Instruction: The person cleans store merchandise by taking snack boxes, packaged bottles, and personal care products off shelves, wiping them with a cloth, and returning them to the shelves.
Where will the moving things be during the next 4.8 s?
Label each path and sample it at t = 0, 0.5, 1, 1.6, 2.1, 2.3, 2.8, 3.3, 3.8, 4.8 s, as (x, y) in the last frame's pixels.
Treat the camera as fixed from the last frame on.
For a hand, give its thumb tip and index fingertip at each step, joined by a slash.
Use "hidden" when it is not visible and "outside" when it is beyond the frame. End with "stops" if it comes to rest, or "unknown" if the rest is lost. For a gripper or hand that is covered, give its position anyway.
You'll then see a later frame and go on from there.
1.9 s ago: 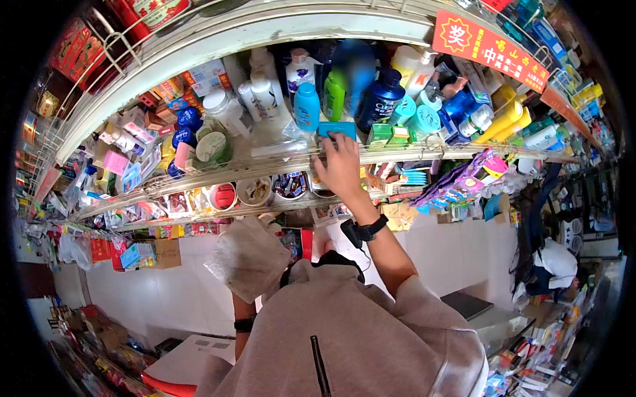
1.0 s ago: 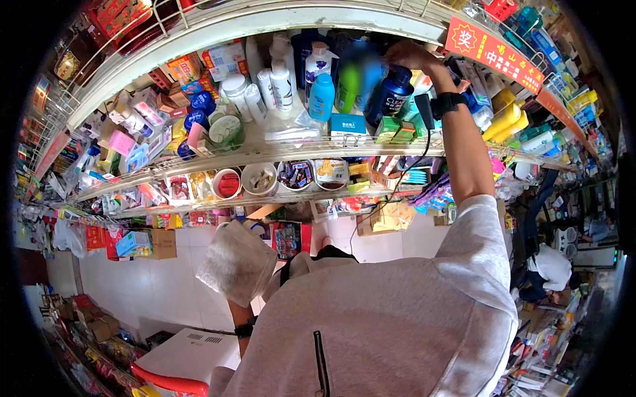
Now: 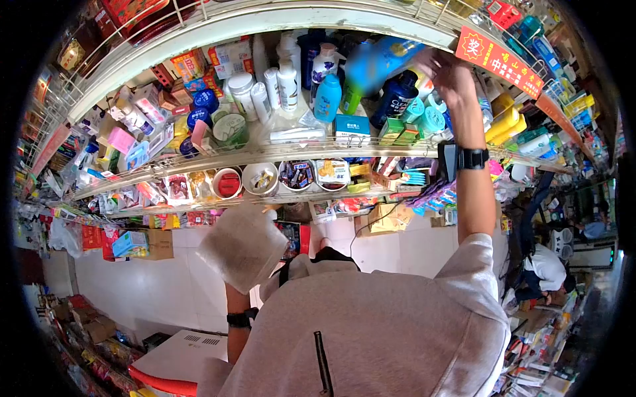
blue bottle in clear plastic wrap: (383, 62) (286, 173) (287, 181) (263, 210) (273, 230) (266, 226) (268, 219) (273, 217) (275, 199) (283, 257)
grey-white cleaning cloth: (243, 246) (244, 199) (241, 213) (249, 218) (236, 221) (240, 225) (255, 219) (248, 231) (276, 233) (255, 238)
left hand: (235, 261)/(241, 249) (221, 193)/(238, 177) (240, 200)/(244, 189) (242, 214)/(247, 198) (227, 206)/(253, 194) (230, 209)/(258, 197) (226, 204)/(249, 193) (238, 212)/(255, 200) (261, 224)/(257, 214) (245, 224)/(251, 214)
right hand: (448, 44)/(433, 42) (323, 156)/(314, 155) (292, 181)/(284, 183) (258, 225)/(262, 207) (270, 232)/(270, 228) (260, 225)/(267, 211) (266, 233)/(264, 209) (274, 217)/(275, 204) (273, 211)/(278, 195) (282, 261)/(282, 247)

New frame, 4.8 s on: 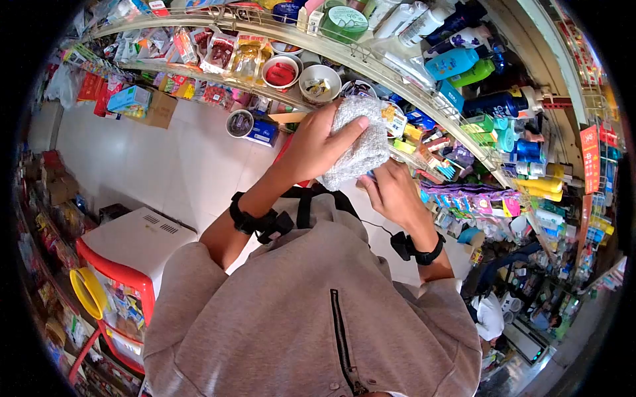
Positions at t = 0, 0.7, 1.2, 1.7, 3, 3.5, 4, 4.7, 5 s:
blue bottle in clear plastic wrap: (368, 177) (360, 162) (349, 170) (523, 107) (490, 82) stops
grey-white cleaning cloth: (356, 141) (320, 115) (342, 138) (308, 160) (306, 159) (310, 159) (293, 155) (323, 200) (345, 229)
left hand: (361, 119)/(360, 112) (312, 95)/(334, 100) (336, 106)/(351, 106) (294, 123)/(315, 124) (280, 174)/(285, 161) (267, 142)/(295, 137) (253, 138)/(286, 133) (285, 195)/(307, 175) (304, 228)/(324, 214)
right hand: (360, 180)/(367, 166) (379, 180)/(380, 151) (374, 181)/(370, 152) (536, 109)/(548, 111) (469, 99)/(466, 93) (347, 181)/(354, 157) (335, 185)/(347, 183) (346, 244)/(374, 222) (340, 275)/(343, 262)

